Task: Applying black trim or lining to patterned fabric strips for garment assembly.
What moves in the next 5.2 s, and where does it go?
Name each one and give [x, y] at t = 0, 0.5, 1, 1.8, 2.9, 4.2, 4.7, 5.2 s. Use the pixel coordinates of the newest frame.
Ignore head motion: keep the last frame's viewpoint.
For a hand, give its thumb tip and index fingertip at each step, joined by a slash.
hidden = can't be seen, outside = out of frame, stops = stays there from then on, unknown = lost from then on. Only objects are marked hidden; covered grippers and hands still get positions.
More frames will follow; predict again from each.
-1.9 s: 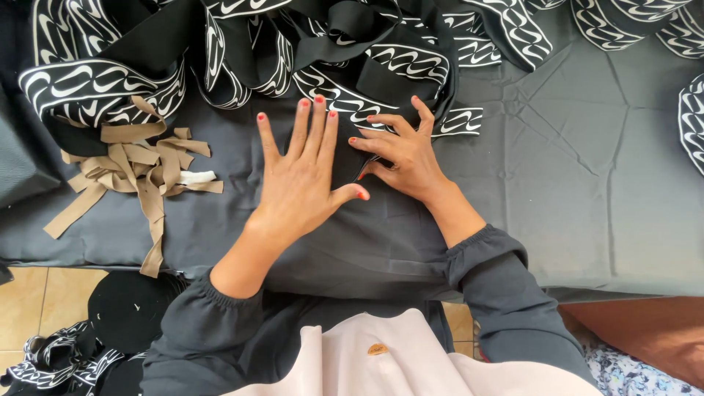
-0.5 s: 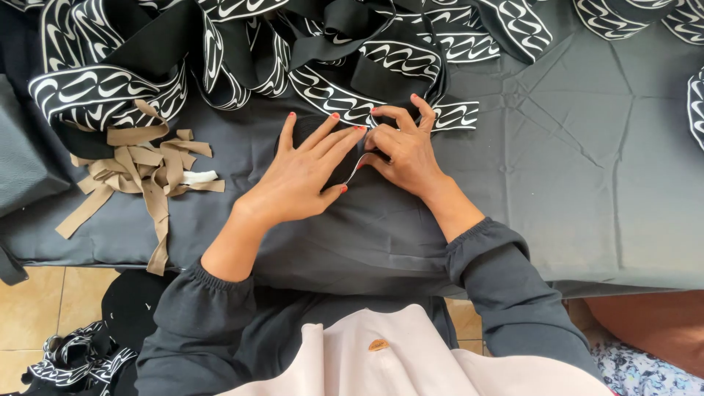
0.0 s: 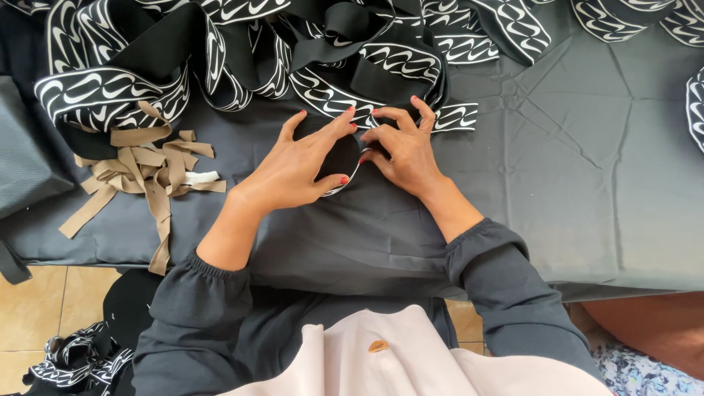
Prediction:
left hand: [340, 178]/[349, 109] [351, 184]/[353, 111] [383, 200]/[343, 137] [378, 190]/[339, 126] [332, 200]/[355, 124] [363, 217]/[349, 116] [343, 199]/[360, 124] [372, 199]/[333, 133]
right hand: [355, 152]/[367, 140] [356, 145]/[352, 137] [357, 146]/[349, 134] [358, 148]/[349, 135] [360, 145]/[351, 139] [359, 148]/[352, 135] [358, 145]/[350, 139] [357, 146]/[348, 138]

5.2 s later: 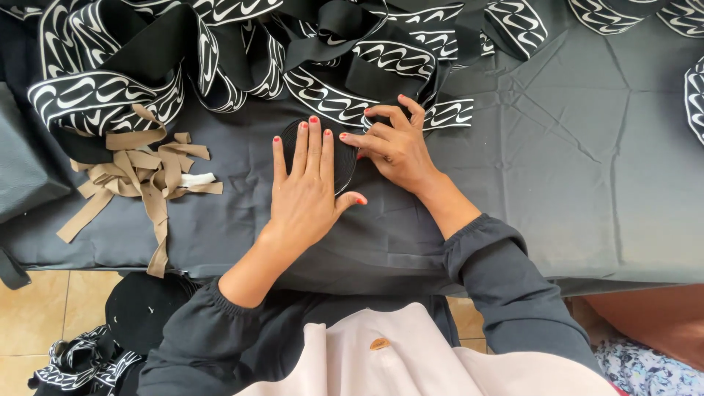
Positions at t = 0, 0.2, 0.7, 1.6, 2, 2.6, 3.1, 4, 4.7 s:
left hand: [367, 198]/[326, 132] [375, 187]/[323, 119] [362, 179]/[324, 124] [369, 188]/[326, 117] [331, 202]/[342, 119] [352, 180]/[344, 114] [353, 195]/[335, 108] [334, 212]/[344, 116] [369, 175]/[331, 120]
right hand: [351, 145]/[341, 137] [351, 148]/[342, 136] [352, 146]/[342, 135] [351, 151]/[343, 133] [348, 155]/[343, 136] [347, 158]/[345, 137] [346, 160]/[342, 141] [346, 163]/[342, 139] [346, 157]/[340, 138]

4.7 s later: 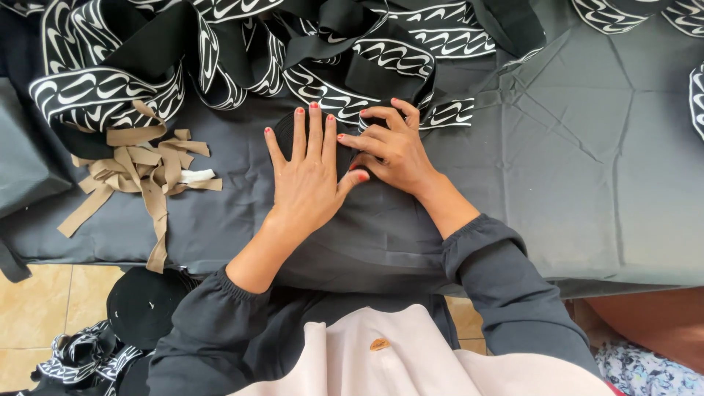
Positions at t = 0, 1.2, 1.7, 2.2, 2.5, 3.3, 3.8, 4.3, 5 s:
left hand: [367, 173]/[330, 118] [327, 209]/[343, 112] [338, 218]/[332, 116] [356, 165]/[323, 117] [335, 185]/[335, 121] [327, 198]/[340, 117] [345, 186]/[338, 109] [360, 182]/[320, 113] [365, 188]/[321, 117]

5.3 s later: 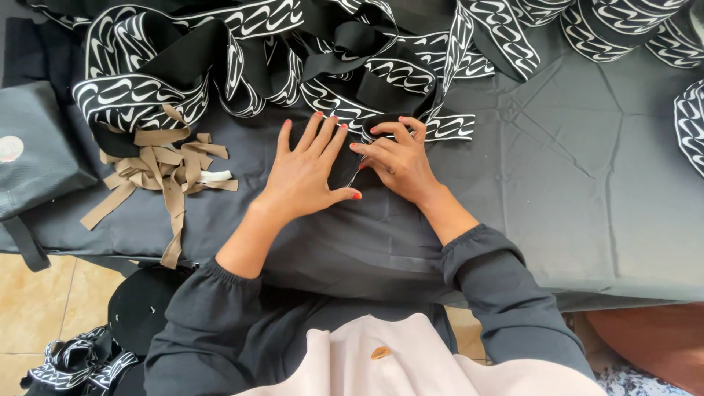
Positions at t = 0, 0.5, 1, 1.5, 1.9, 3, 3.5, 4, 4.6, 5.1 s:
left hand: [358, 197]/[344, 125] [349, 221]/[342, 124] [344, 191]/[327, 120] [333, 219]/[340, 124] [342, 192]/[341, 113] [346, 186]/[359, 125] [348, 183]/[360, 131] [346, 185]/[360, 133] stops
right hand: [355, 157]/[352, 146] [355, 159]/[352, 148] [353, 160]/[352, 142] [348, 177]/[347, 145] [353, 173]/[362, 133] outside unknown

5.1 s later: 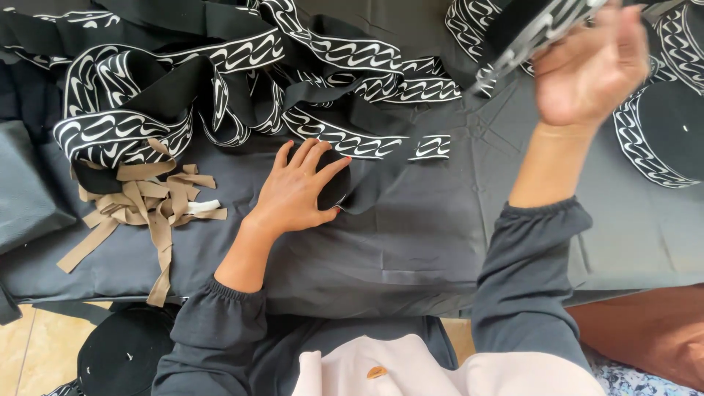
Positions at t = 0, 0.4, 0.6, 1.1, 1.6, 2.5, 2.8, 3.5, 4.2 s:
left hand: [335, 207]/[345, 157] [334, 207]/[344, 157] [333, 207]/[343, 157] [334, 211]/[345, 158] [332, 212]/[344, 161] [335, 219]/[345, 168] [334, 222]/[346, 165] [366, 204]/[328, 147] [332, 225]/[346, 165]
right hand: [606, 28]/outside outside [615, 47]/[629, 16] [358, 225]/[367, 184] [360, 187]/[364, 186] [351, 170]/[357, 181] [351, 168]/[356, 173] [350, 168]/[337, 165] [350, 179]/[356, 183]

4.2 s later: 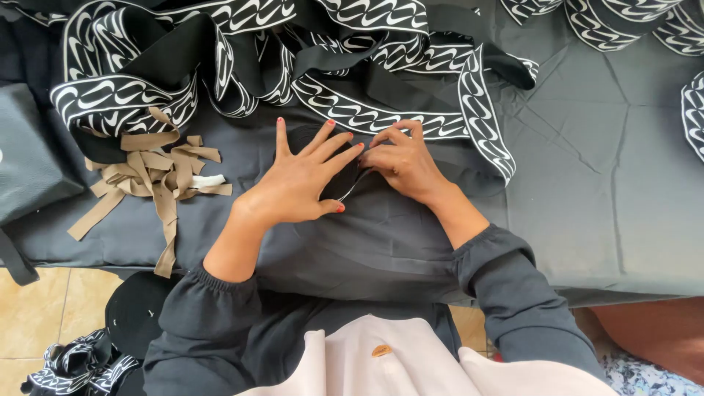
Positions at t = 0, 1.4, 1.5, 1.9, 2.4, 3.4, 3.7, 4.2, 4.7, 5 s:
roll of black elastic band with white pattern: [319, 167] [318, 163] [319, 162] [321, 161] [332, 168] [333, 185] [332, 181] [334, 180] [334, 175] [330, 167]
left hand: [340, 209]/[358, 146] [353, 182]/[353, 118] [350, 181]/[355, 118] [347, 162]/[337, 92] [319, 129]/[335, 99] [333, 166]/[341, 121] [330, 158]/[342, 124] [326, 152]/[345, 134] [320, 150]/[332, 122] [313, 148]/[328, 114]
right hand: [363, 160]/[369, 165] [373, 148]/[367, 151] [374, 148]/[367, 149] [387, 140]/[368, 125] [353, 172]/[368, 133] [350, 192]/[359, 121] [371, 219]/[358, 125] [390, 171]/[380, 167] [370, 196]/[374, 162] [359, 194]/[367, 147]

